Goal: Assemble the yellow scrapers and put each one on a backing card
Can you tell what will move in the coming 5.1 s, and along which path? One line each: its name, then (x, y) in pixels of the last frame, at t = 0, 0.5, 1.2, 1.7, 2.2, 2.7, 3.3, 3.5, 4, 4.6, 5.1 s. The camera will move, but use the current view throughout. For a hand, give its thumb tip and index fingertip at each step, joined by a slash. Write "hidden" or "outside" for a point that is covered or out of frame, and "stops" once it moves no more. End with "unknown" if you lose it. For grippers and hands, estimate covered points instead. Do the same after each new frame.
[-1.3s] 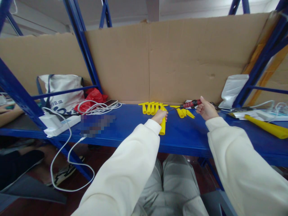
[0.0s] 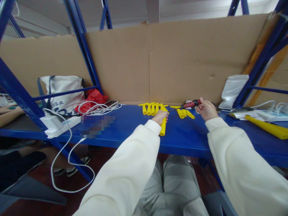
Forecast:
red and black screwdriver: (189, 105) (188, 109) (175, 119) stops
yellow T-shaped scraper: (163, 123) (164, 123) (165, 121) (165, 120) (166, 121) (167, 121) (167, 121) (167, 121) (169, 121) (171, 121) (171, 118)
left hand: (169, 114)/(168, 113) (168, 113)/(168, 112) (168, 112)/(166, 108) (170, 117)/(171, 107) (170, 119)/(175, 112) (170, 119)/(176, 112) (171, 118)/(176, 113) (171, 118)/(176, 113) (172, 118)/(177, 111) (175, 117)/(180, 112) (174, 115)/(180, 108)
right hand: (198, 95)/(203, 103) (195, 98)/(202, 104) (179, 121)/(185, 121) (190, 112)/(193, 113) (205, 116)/(203, 113) (202, 117)/(198, 113) (202, 115)/(198, 115) (201, 115)/(200, 116) (189, 110)/(189, 112) (181, 111)/(183, 113) (180, 108)/(183, 111)

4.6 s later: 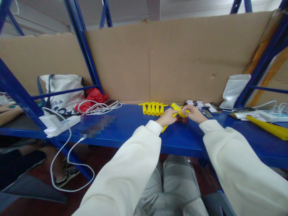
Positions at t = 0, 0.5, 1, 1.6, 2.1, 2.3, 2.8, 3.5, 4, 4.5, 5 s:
yellow T-shaped scraper: (170, 121) (170, 118) (171, 114) (168, 117) (169, 117) (169, 117) (169, 118) (173, 121) (172, 121) (169, 117) (166, 117)
left hand: (174, 117)/(180, 111) (173, 115)/(179, 108) (170, 116)/(180, 107) (170, 116)/(172, 103) (171, 117)/(174, 105) (171, 117)/(174, 105) (172, 118)/(174, 105) (179, 119)/(180, 108) (179, 120)/(181, 108) (176, 112)/(172, 102) (170, 112)/(165, 103)
right hand: (181, 111)/(182, 113) (180, 108)/(183, 110) (181, 107)/(183, 110) (202, 115)/(199, 111) (201, 115)/(199, 115) (200, 114)/(198, 115) (196, 113)/(195, 113) (182, 107)/(183, 108) (181, 107)/(183, 106) (178, 111)/(182, 111) (178, 122)/(183, 121)

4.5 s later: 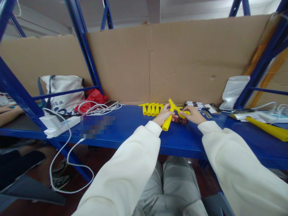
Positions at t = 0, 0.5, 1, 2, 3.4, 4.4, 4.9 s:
red and black screwdriver: (176, 119) (175, 119) (183, 110) (191, 105) (192, 104) (191, 104) (190, 106)
left hand: (176, 113)/(172, 103) (170, 113)/(166, 104) (170, 114)/(168, 106) (172, 119)/(172, 111) (172, 118)/(173, 111) (172, 118)/(171, 110) (171, 119)/(169, 110)
right hand: (178, 112)/(181, 111) (178, 123)/(183, 122) (191, 101)/(193, 104) (206, 95)/(204, 99) (205, 95)/(206, 101) (203, 94)/(205, 100) (200, 97)/(204, 102)

